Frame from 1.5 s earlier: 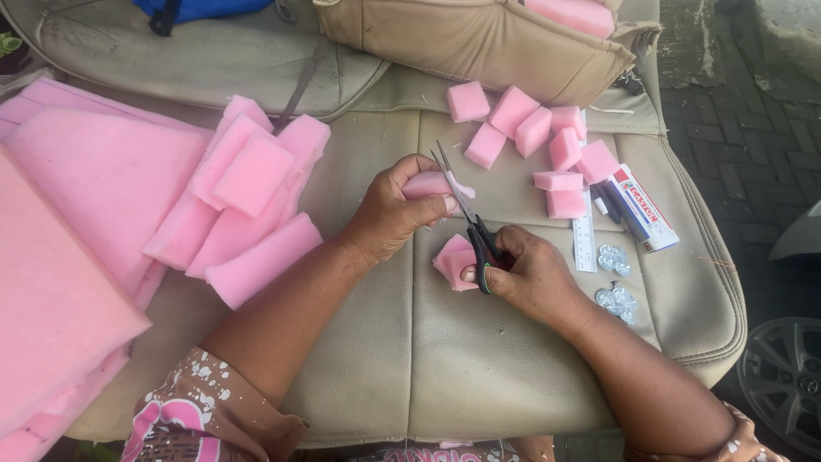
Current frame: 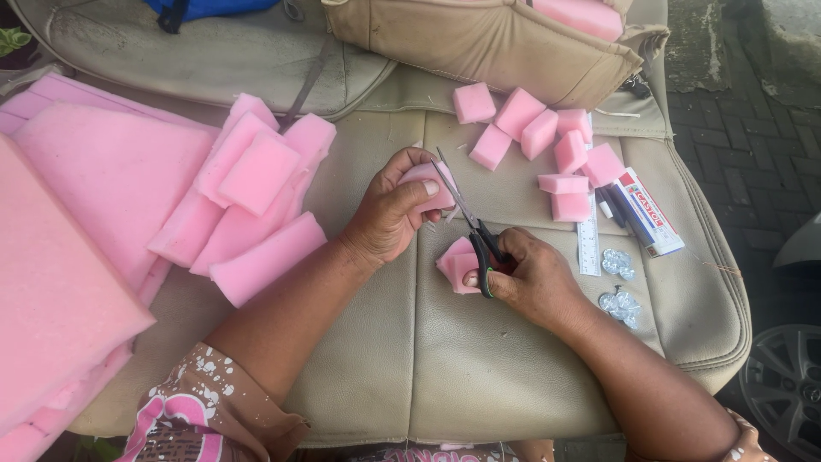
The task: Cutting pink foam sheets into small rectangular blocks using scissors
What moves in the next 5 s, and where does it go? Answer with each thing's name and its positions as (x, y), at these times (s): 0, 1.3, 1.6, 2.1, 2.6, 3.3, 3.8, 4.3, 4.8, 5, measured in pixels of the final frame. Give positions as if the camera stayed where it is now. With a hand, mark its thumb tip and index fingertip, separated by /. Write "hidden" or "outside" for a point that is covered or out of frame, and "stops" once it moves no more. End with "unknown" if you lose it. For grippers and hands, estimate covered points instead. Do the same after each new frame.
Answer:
black-handled scissors: (473, 223) (499, 204) (509, 193) (557, 167) (565, 160) (557, 167) (549, 164) (570, 156) stops
pink foam block: (430, 187) (442, 200) (479, 252) (524, 250) (467, 111) (468, 118) stops
pink foam block: (464, 272) (464, 272) (474, 280) (468, 207) (463, 139) (461, 151) stops
pink foam block: (450, 258) (450, 258) (447, 225) (443, 180) (439, 138) (437, 124) stops
pink foam block: (518, 114) (518, 114) (518, 114) (518, 114) (518, 114) (518, 114) (518, 114) (518, 114) (518, 114) (534, 105)
short pink foam strip: (268, 259) (268, 259) (268, 259) (268, 259) (268, 259) (268, 259) (268, 259) (261, 303) (345, 184) (345, 184)
left hand: (434, 188)/(432, 166) (433, 206)/(445, 179) (481, 264)/(486, 241) (514, 265)/(507, 251) (462, 97)/(440, 78) (521, 348)/(530, 300) unknown
right hand: (470, 277)/(500, 266) (487, 252)/(504, 259) (496, 237)/(512, 246) (525, 208)/(528, 226) (540, 200)/(535, 189) (525, 196)/(526, 216) (521, 201)/(523, 217) (535, 190)/(531, 211) stops

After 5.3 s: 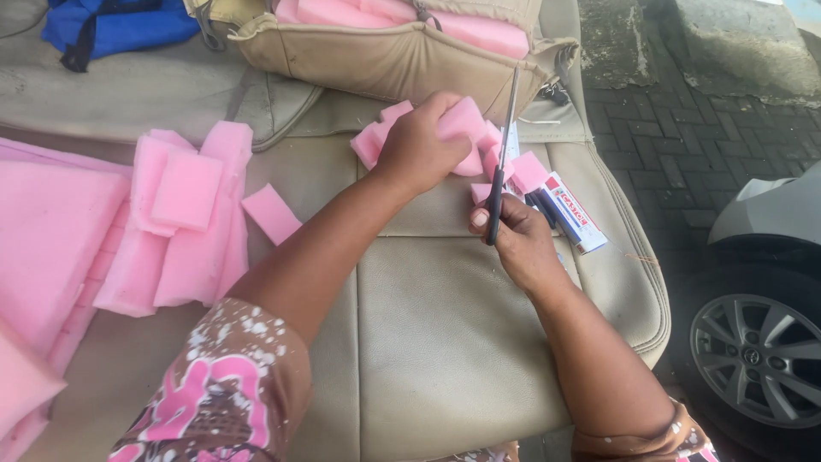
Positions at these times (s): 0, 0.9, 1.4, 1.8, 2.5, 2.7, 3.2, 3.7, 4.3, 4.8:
black-handled scissors: (500, 167) (429, 243) (426, 246) (420, 249) (410, 250) (413, 251) (433, 229) (424, 237) stops
pink foam block: (460, 122) (367, 214) (361, 217) (364, 226) (370, 243) (371, 245) (376, 206) (366, 207) (363, 209) (359, 208)
left hand: (465, 146)/(460, 115) (379, 221)/(375, 203) (373, 219)/(374, 209) (379, 229)/(380, 221) (388, 249)/(386, 240) (383, 251)/(386, 240) (376, 208)/(366, 189) (381, 216)/(375, 194) (383, 233)/(372, 201) (377, 226)/(363, 195)
right hand: (472, 214)/(477, 223) (431, 304)/(454, 275) (435, 296)/(463, 284) (429, 297)/(459, 288) (419, 301)/(447, 293) (421, 296)/(447, 294) (431, 280)/(442, 280) (426, 290)/(443, 278) (435, 300)/(462, 267) (436, 298)/(465, 277)

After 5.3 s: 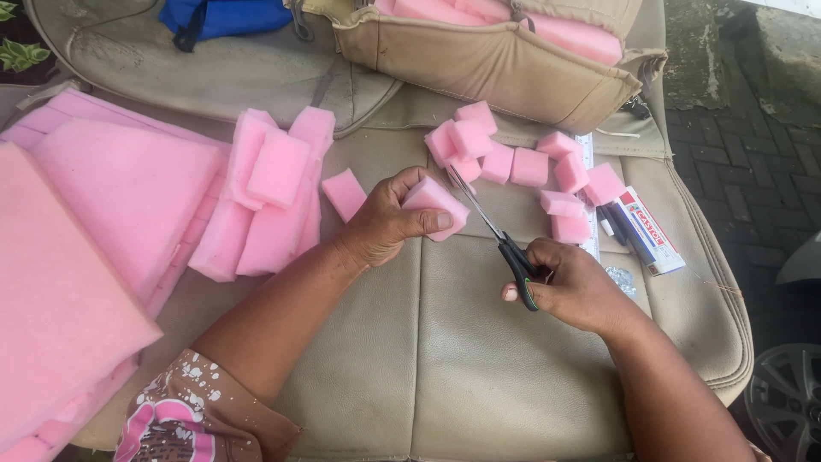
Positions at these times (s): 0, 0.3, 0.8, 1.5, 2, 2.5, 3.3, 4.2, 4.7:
black-handled scissors: (502, 239) (496, 242) (489, 247) (492, 245) (485, 253) (507, 217) (520, 209) (525, 202) (619, 160)
pink foam block: (436, 208) (446, 219) (448, 231) (429, 228) (428, 238) (445, 210) (467, 196) (461, 179) (461, 179)
left hand: (444, 213)/(440, 194) (451, 216)/(451, 206) (459, 232)/(459, 221) (437, 213)/(463, 202) (436, 212)/(457, 220) (443, 216)/(449, 182) (454, 205)/(466, 195) (432, 231)/(433, 235) unknown
right hand: (503, 287)/(533, 283) (500, 296)/(523, 281) (493, 296)/(518, 291) (489, 301)/(516, 274) (479, 308)/(512, 279) (496, 269)/(521, 271) (507, 252)/(526, 260) (510, 248)/(526, 257) (589, 200)/(582, 219)

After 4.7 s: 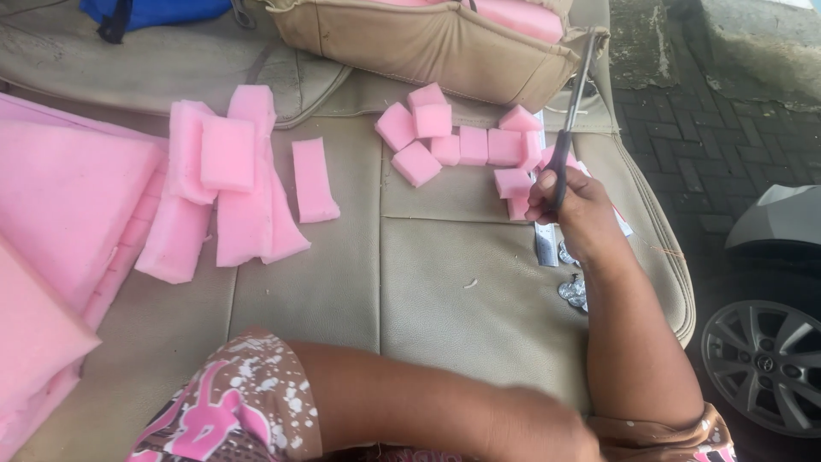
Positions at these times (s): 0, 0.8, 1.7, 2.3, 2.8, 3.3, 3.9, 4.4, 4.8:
black-handled scissors: (564, 135) (490, 185) (466, 199) (461, 200) (462, 203) (505, 170) (574, 138) (594, 130) (586, 130)
pink foam block: (512, 182) hidden hidden hidden hidden hidden (529, 179) hidden hidden
right hand: (539, 176)/(535, 195) (471, 233)/(478, 235) (455, 245)/(487, 233) (455, 251)/(489, 235) (463, 242)/(494, 239) (490, 216)/(517, 223) (543, 180)/(554, 198) (556, 173)/(565, 194) (554, 176)/(564, 199)

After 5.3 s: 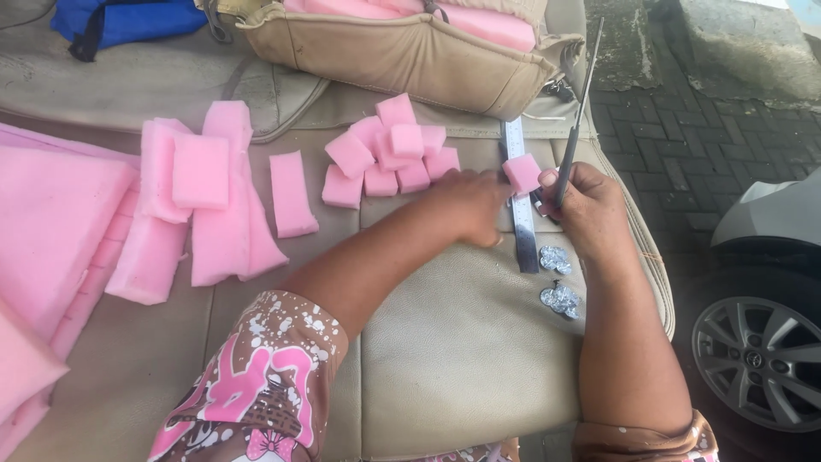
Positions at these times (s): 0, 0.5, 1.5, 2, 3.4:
black-handled scissors: (575, 131) (561, 141) (532, 148) (466, 189) (439, 221)
pink foam block: (521, 173) (531, 189) hidden hidden hidden
short pink foam strip: (291, 194) (291, 194) (291, 194) (278, 175) (268, 189)
left hand: (502, 227)/(512, 192) (521, 177)/(520, 175) (418, 105)/(387, 83) (349, 210)/(335, 180) (205, 196)/(172, 153)
right hand: (537, 172)/(545, 196) (526, 175)/(535, 195) (504, 185)/(516, 205) (462, 238)/(485, 227) (439, 267)/(460, 261)

